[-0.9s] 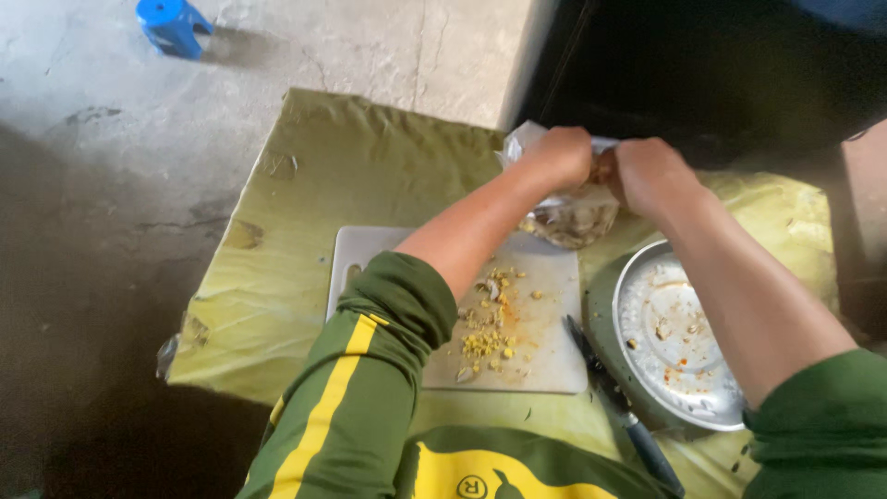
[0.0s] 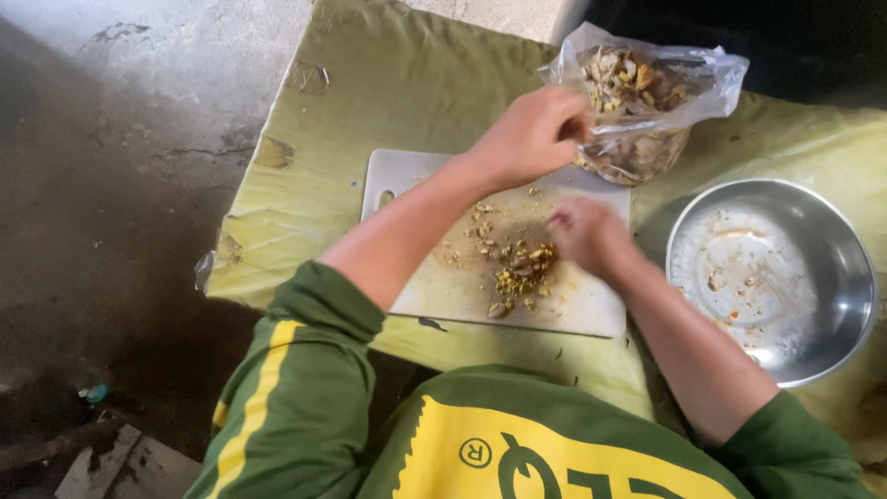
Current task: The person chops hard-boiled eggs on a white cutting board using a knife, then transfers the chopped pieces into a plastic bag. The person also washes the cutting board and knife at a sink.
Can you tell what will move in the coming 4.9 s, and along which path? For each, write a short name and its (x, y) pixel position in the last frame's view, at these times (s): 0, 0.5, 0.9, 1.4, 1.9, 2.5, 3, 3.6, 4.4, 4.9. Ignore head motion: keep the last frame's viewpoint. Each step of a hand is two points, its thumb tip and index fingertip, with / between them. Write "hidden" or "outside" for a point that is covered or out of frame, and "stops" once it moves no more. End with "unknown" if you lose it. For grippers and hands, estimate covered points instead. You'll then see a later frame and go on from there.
black-handled knife: (661, 356) (661, 356) (661, 356) (661, 356) (661, 356) (661, 356) (661, 356) (661, 356) (669, 362) (746, 343)
handful of chopped egg pieces: (520, 270) (518, 278) (512, 277) (516, 262) (519, 266) (559, 183) (648, 77) hidden hidden hidden
left hand: (564, 145)/(574, 135) (464, 209)/(490, 190) (483, 253)/(493, 241) (485, 269)/(502, 232) (497, 270)/(507, 250) (551, 194)/(551, 171) (645, 60)/(640, 44) (629, 36)/(631, 58) (386, 212)/(389, 203) (430, 218)/(435, 211)
right hand: (555, 227)/(556, 226) (543, 271)/(545, 246) (503, 322)/(524, 260) (538, 252)/(533, 228) (523, 273)/(522, 250) (580, 170)/(570, 172) (670, 80)/(662, 68) (711, 95)/(701, 73) (685, 417)/(708, 387) (783, 367)/(780, 366)

